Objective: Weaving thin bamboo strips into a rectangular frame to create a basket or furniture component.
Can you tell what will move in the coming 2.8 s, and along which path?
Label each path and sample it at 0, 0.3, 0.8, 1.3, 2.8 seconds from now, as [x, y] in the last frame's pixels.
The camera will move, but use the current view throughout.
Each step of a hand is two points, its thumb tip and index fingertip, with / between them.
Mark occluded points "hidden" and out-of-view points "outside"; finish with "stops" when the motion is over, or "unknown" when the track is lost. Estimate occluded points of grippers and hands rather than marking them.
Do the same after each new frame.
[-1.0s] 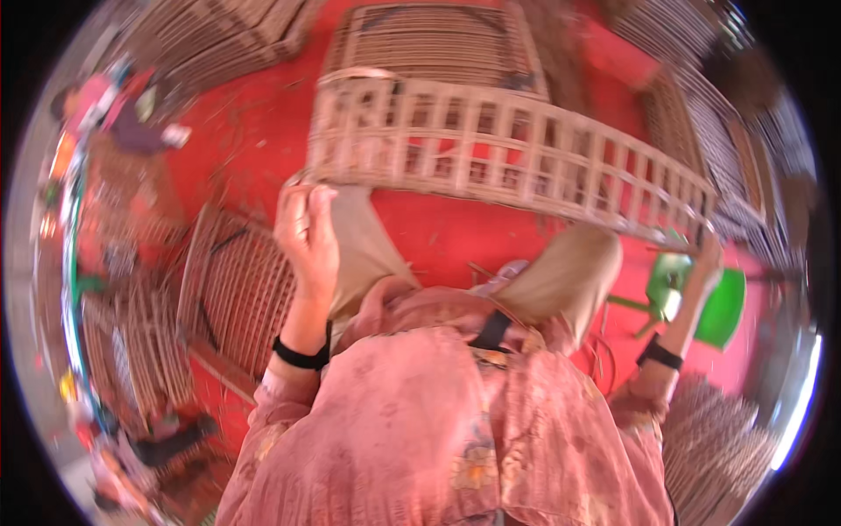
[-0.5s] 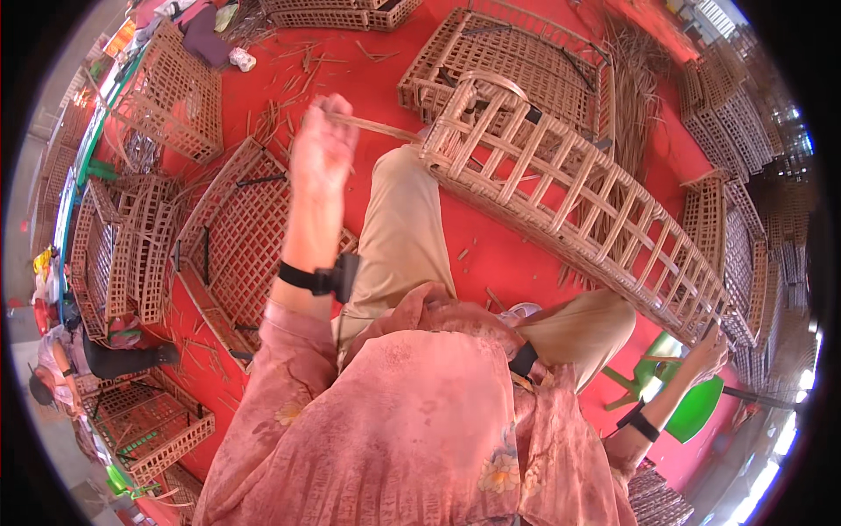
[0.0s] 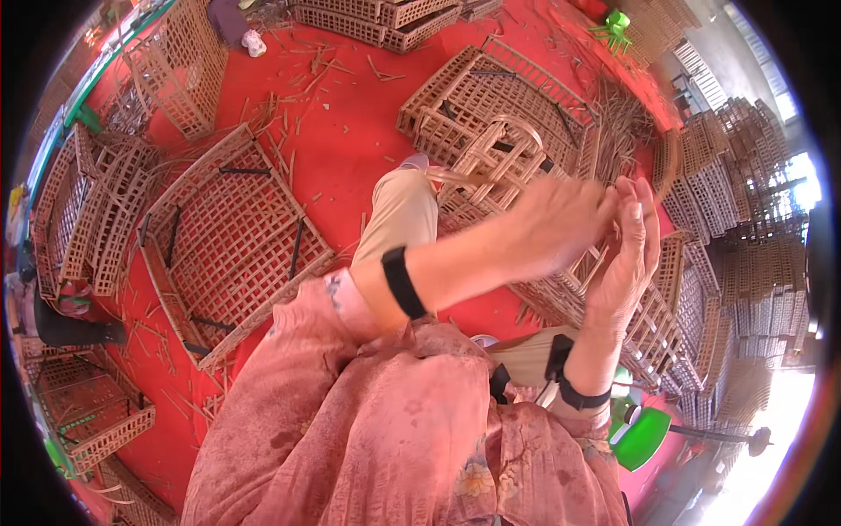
rectangular woven bamboo basket with handle: [565, 256] [565, 256] [565, 256] [565, 256] [551, 286]
long thin bamboo strip: [480, 183] [567, 224] [401, 132] [381, 179] [420, 228]
left hand: [596, 216]/[597, 196] [498, 187]/[494, 196] [264, 110]/[270, 132] [276, 110]/[282, 108] [404, 222]/[402, 217]
right hand: [644, 211]/[643, 190] [654, 240]/[648, 218] [657, 216]/[643, 207] [497, 179]/[489, 174] [470, 284]/[474, 257]

